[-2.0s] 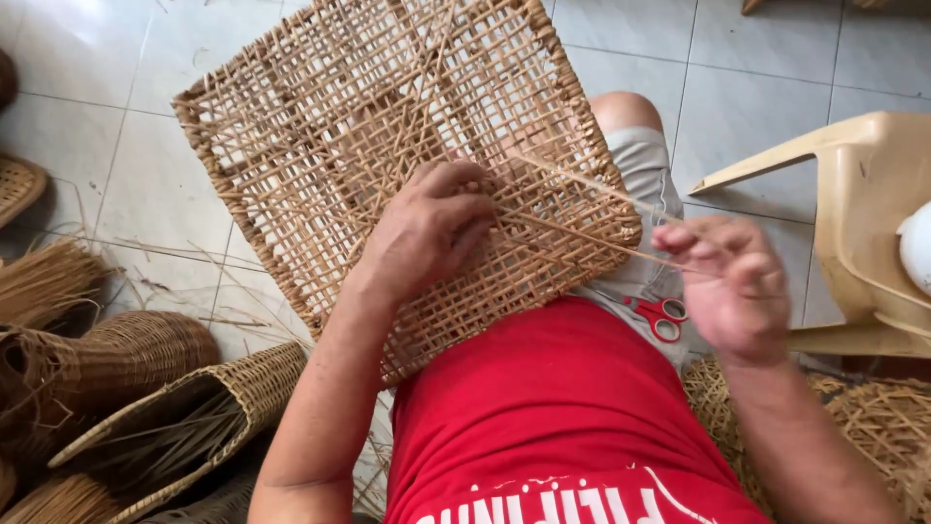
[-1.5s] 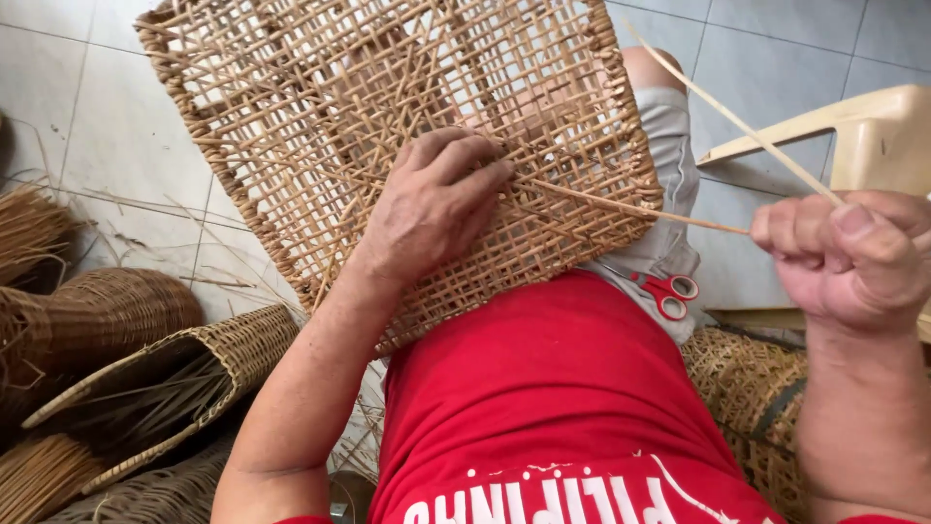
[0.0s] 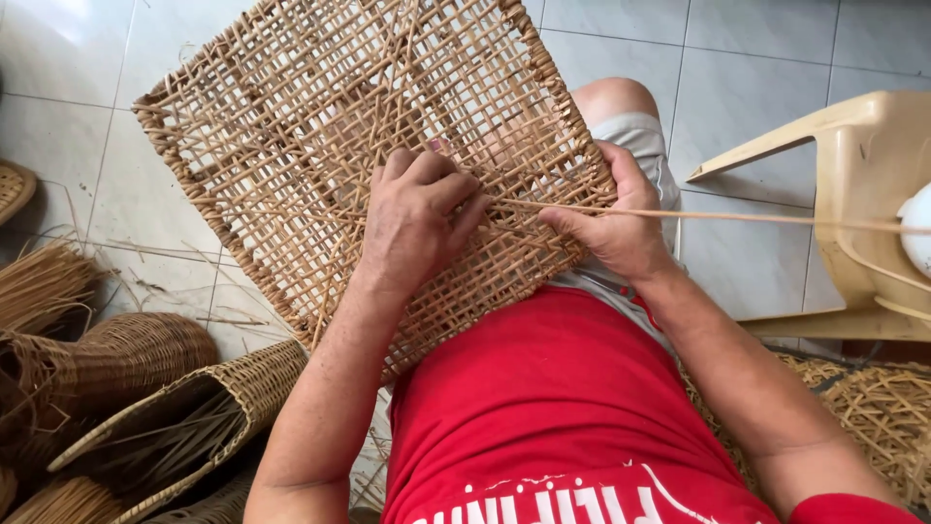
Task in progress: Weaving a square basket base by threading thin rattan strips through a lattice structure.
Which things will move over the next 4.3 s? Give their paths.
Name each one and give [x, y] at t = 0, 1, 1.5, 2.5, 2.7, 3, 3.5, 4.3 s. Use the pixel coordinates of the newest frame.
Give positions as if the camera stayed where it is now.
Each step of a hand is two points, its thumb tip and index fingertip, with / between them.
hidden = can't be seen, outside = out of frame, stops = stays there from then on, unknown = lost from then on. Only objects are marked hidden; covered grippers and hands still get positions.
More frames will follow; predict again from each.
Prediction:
square woven rattan basket base: [378, 160] [370, 161] [374, 158] [363, 161] [368, 161] [363, 160] [363, 150] [352, 155]
long thin rattan strip: [698, 215] [681, 206] [694, 205] [701, 196] [701, 201] [699, 191] [699, 217] [714, 334]
left hand: [488, 196]/[473, 198] [460, 174]/[454, 185] [484, 185]/[493, 181] [488, 193]/[480, 181] [488, 189]/[488, 183] [488, 185]/[486, 175] [460, 204]/[470, 161] [473, 195]/[465, 186]
right hand: [534, 219]/[577, 147] [523, 210]/[569, 126] [523, 209]/[566, 128] [537, 219]/[564, 132] [539, 219]/[566, 132] [538, 217]/[566, 133] [558, 222]/[573, 129] [532, 207]/[562, 215]

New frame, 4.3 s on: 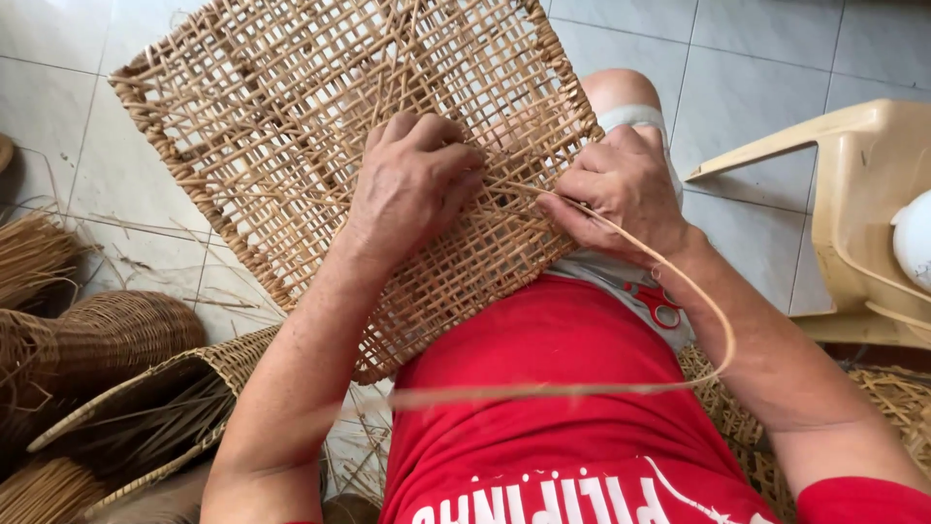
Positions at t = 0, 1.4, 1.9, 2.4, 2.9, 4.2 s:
long thin rattan strip: [720, 320] [687, 301] [699, 299] [739, 282] [699, 301] [746, 157]
left hand: [480, 177]/[473, 168] [447, 155]/[451, 148] [426, 144]/[435, 136] [477, 195]/[462, 169] [476, 190]/[465, 168] [495, 166]/[485, 164]
right hand: [540, 191]/[570, 200] [546, 181]/[559, 195] [552, 181]/[560, 195] [556, 185]/[561, 193] [553, 189]/[561, 199] [558, 163]/[566, 183]

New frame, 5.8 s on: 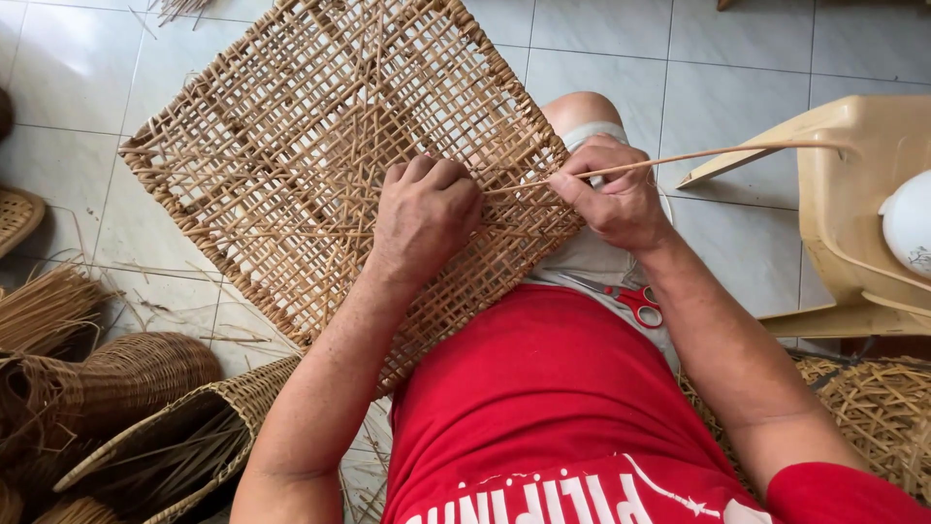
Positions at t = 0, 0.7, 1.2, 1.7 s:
long thin rattan strip: [691, 154] [707, 180] [707, 195] [707, 204]
right hand: [555, 178]/[562, 191] [828, 173]/[833, 184] unknown

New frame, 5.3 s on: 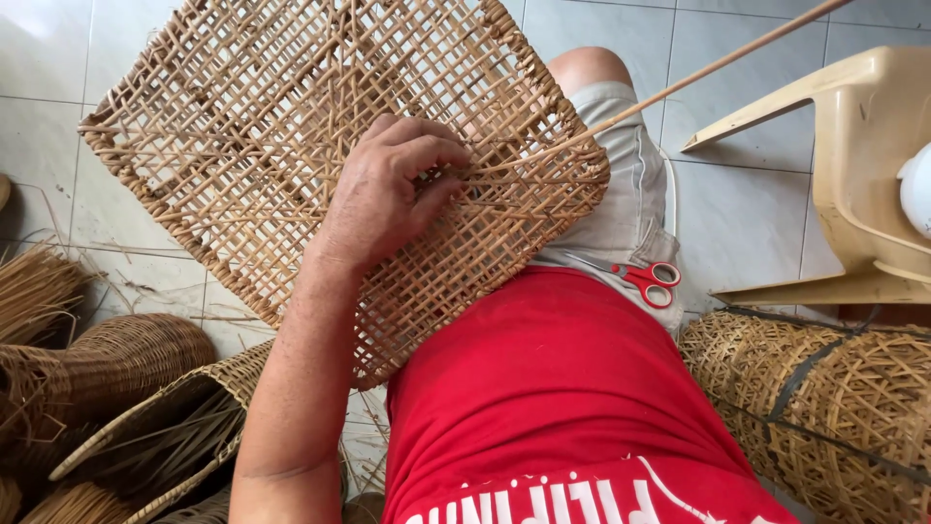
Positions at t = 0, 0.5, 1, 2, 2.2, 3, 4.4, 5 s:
long thin rattan strip: hidden hidden [585, 40] [450, 177] [443, 145] [337, 139] [316, 149] [317, 90]
left hand: [462, 185]/[465, 167] [648, 167]/[637, 3] [473, 104]/[500, 111] [308, 155]/[320, 146] [383, 154]/[382, 147] [500, 151]/[477, 113] [495, 159]/[490, 153] [482, 161]/[480, 155]

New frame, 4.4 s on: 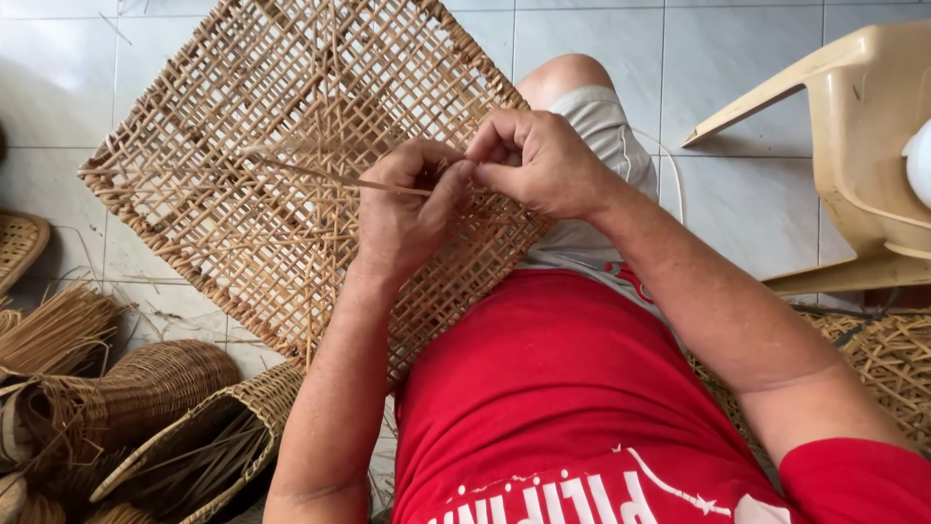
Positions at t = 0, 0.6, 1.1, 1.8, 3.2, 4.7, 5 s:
square woven rattan basket base: [326, 175] [325, 173] [317, 177] [312, 170] [308, 174] [295, 169] [300, 167]
long thin rattan strip: [305, 170] [301, 116] [275, 135] [297, 147] [373, 71] [425, 73] [522, 35]
left hand: [475, 166]/[469, 161] [463, 169]/[460, 163] [455, 167]/[455, 159] [458, 174]/[453, 165] [464, 171]/[451, 171] [449, 166]/[448, 171] [467, 172]/[457, 171]
right hand: [478, 175]/[468, 162] [525, 172]/[507, 170] [463, 195]/[458, 194] [478, 189]/[485, 199] [509, 193]/[499, 188] [490, 177]/[505, 181] [502, 185]/[518, 185]

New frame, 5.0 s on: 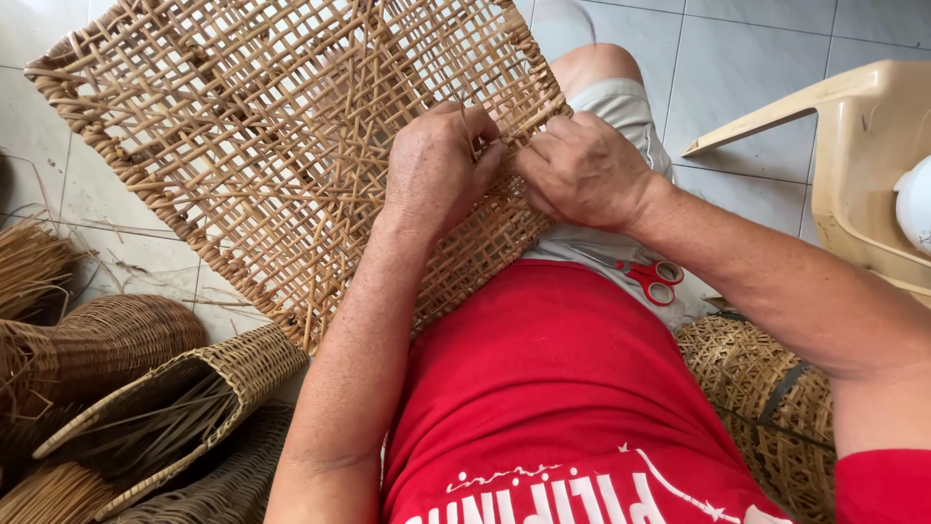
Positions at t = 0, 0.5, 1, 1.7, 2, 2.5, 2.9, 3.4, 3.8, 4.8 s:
square woven rattan basket base: [314, 119] [310, 128] [318, 120] [324, 126] [336, 129] stops
long thin rattan strip: [575, 9] [551, 138] [549, 133] [609, 198] [568, 225] [556, 203] [538, 185] [557, 180] [584, 221] [673, 302]
left hand: [494, 147]/[484, 145] [502, 161]/[510, 151] [503, 159]/[496, 158] [482, 162]/[508, 133] [489, 167]/[505, 136] [495, 170]/[499, 144] [485, 161]/[495, 120] [472, 144]/[493, 127] [471, 149]/[490, 127] [482, 164]/[512, 151]
right hand: [528, 166]/[544, 168] [544, 195]/[555, 189] [540, 180]/[548, 178] [715, 228]/[720, 236] [630, 242]/[631, 199] [826, 154]/[674, 162] [547, 219]/[561, 212] [589, 205]/[606, 228] [627, 252]/[644, 277] [594, 212]/[577, 227]

